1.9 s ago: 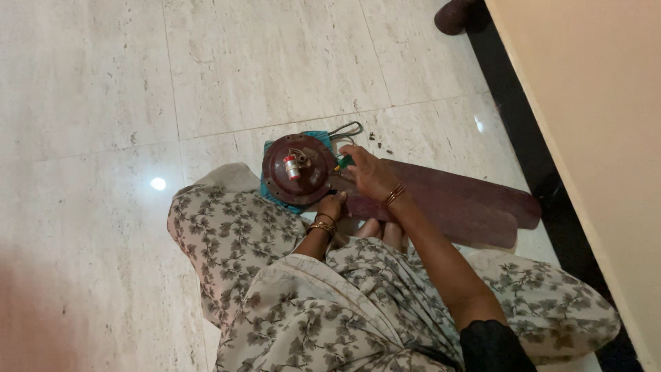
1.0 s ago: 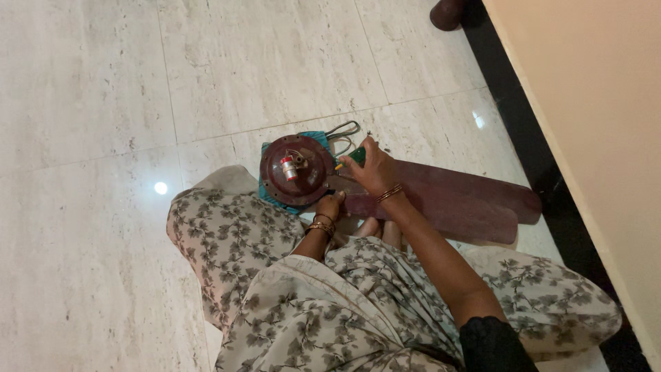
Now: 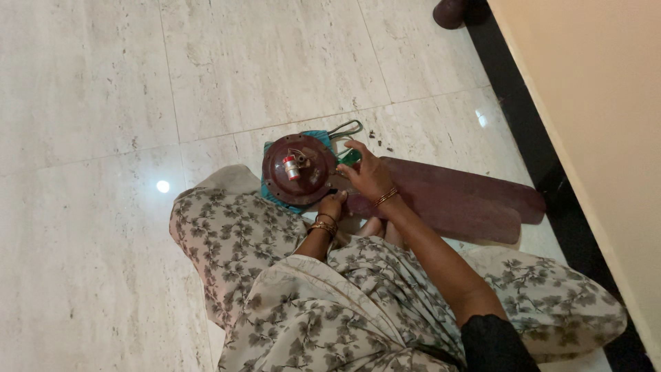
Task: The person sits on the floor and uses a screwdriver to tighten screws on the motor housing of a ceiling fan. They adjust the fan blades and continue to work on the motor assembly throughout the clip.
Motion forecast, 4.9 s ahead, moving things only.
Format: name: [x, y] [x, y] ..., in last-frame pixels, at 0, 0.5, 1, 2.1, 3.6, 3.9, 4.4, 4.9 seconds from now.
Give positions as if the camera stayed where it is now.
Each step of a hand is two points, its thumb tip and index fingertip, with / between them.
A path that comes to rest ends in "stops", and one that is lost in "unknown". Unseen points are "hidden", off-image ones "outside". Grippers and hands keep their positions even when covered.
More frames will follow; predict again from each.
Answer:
right hand: [340, 168]/[350, 145] [339, 174]/[340, 147] [335, 169]/[340, 147] [349, 162]/[342, 148] [343, 168]/[342, 152] [344, 168]/[338, 154] [340, 165]/[345, 150] [340, 168]/[346, 147]

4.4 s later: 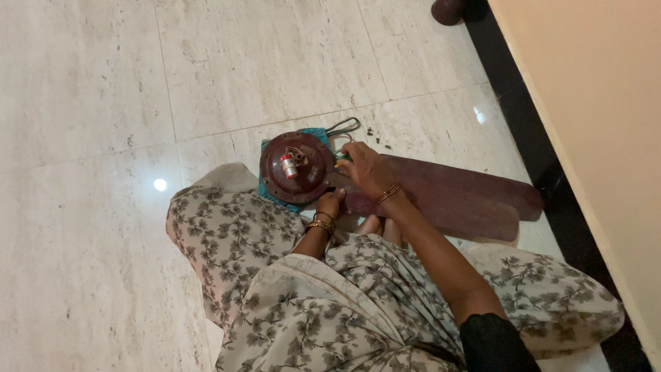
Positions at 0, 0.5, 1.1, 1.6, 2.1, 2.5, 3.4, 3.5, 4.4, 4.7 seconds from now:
right hand: [340, 163]/[345, 148] [340, 165]/[346, 144] [349, 154]/[354, 142] [352, 156]/[352, 145] [350, 160]/[350, 148] [351, 161]/[351, 148] [343, 160]/[349, 143] [343, 167]/[341, 148] [334, 169]/[333, 148] [336, 155]/[344, 138]

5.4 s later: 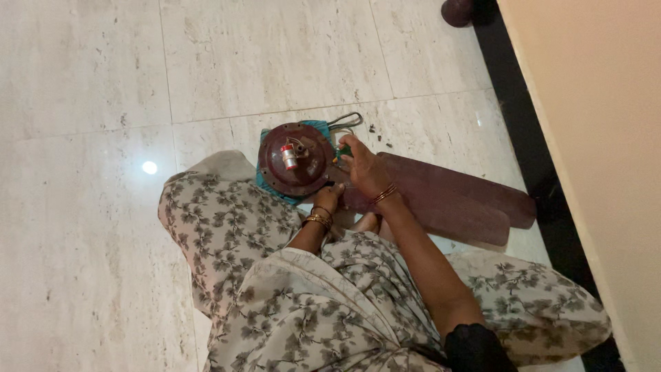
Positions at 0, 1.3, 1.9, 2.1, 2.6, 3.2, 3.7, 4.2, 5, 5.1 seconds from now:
green and yellow screwdriver: [342, 153] [347, 156] [341, 155] [345, 157] [344, 174] [343, 175] [343, 176] [342, 178] [334, 174] [334, 170]
right hand: [349, 155]/[344, 137] [351, 158]/[352, 148] [344, 156]/[346, 145] [347, 157]/[351, 146] [356, 180]/[352, 170] [360, 182]/[347, 174] [354, 184]/[351, 183] [352, 184]/[351, 182] [335, 179]/[332, 164] [333, 176]/[335, 159]

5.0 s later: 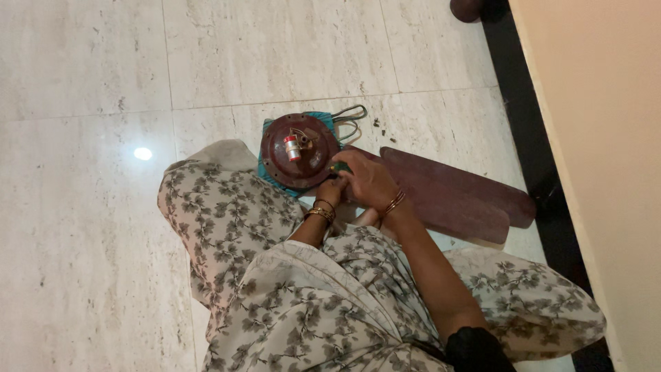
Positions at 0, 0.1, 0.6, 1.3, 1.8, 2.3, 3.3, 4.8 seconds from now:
green and yellow screwdriver: [340, 167] [339, 164] [344, 161] [346, 173] [340, 172] [357, 160] [347, 169] [342, 167]
left hand: [346, 177]/[345, 189] [346, 178]/[346, 189] [345, 179]/[345, 188] [345, 179]/[343, 188] [345, 178]/[342, 191] [344, 179]/[339, 188] [339, 184]/[335, 186] [342, 172]/[340, 157]
right hand: [341, 173]/[338, 158] [338, 169]/[341, 152] [338, 167]/[346, 145] [347, 178]/[343, 170] [350, 172]/[339, 166] [354, 160]/[361, 146] [357, 176]/[350, 164] [339, 170]/[349, 152]

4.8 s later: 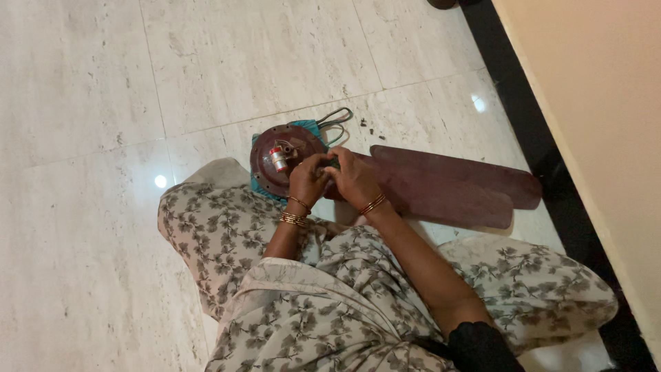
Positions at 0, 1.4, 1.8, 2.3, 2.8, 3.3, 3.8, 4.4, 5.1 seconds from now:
green and yellow screwdriver: [329, 165] [332, 162] [325, 167] [330, 163] [326, 163] [329, 166] [332, 167] [345, 162] [344, 163]
left hand: [332, 170]/[329, 156] [314, 175]/[309, 167] [328, 175]/[324, 159] [325, 175]/[321, 159] [324, 172]/[318, 158] [327, 175]/[323, 158] [330, 176]/[328, 161] [305, 167]/[303, 164] [307, 166]/[305, 163]
right hand: [327, 169]/[334, 150] [323, 167]/[335, 150] [326, 175]/[323, 154] [326, 169]/[335, 147] [324, 169]/[327, 150] [326, 170]/[329, 151] [328, 173]/[336, 154] [346, 158]/[353, 147] [344, 158]/[354, 149]

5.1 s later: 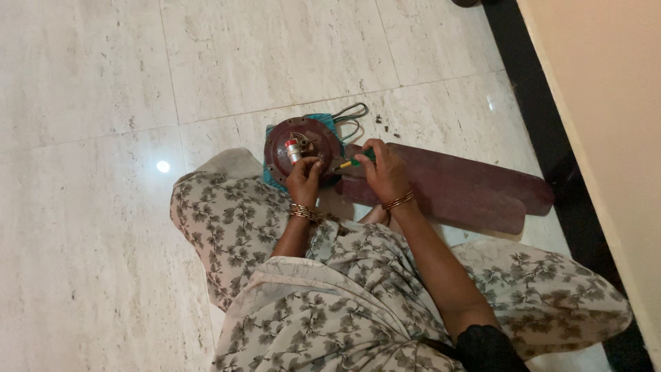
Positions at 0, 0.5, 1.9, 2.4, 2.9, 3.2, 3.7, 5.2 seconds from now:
green and yellow screwdriver: [356, 160] [358, 161] [357, 160] [355, 162] [353, 162] [355, 161] [342, 164] [348, 169]
left hand: [318, 162]/[316, 159] [317, 164]/[315, 161] [312, 162]/[310, 159] [313, 162]/[311, 159] [314, 162]/[312, 160] [313, 163]/[312, 161] [314, 164]/[312, 161] [320, 176]/[316, 173]
right hand: [356, 155]/[367, 146] [359, 153]/[372, 144] [354, 157]/[371, 146] [353, 160]/[367, 148] [351, 161]/[365, 148] [352, 161]/[365, 147] [342, 165]/[348, 152] [348, 172]/[355, 156]

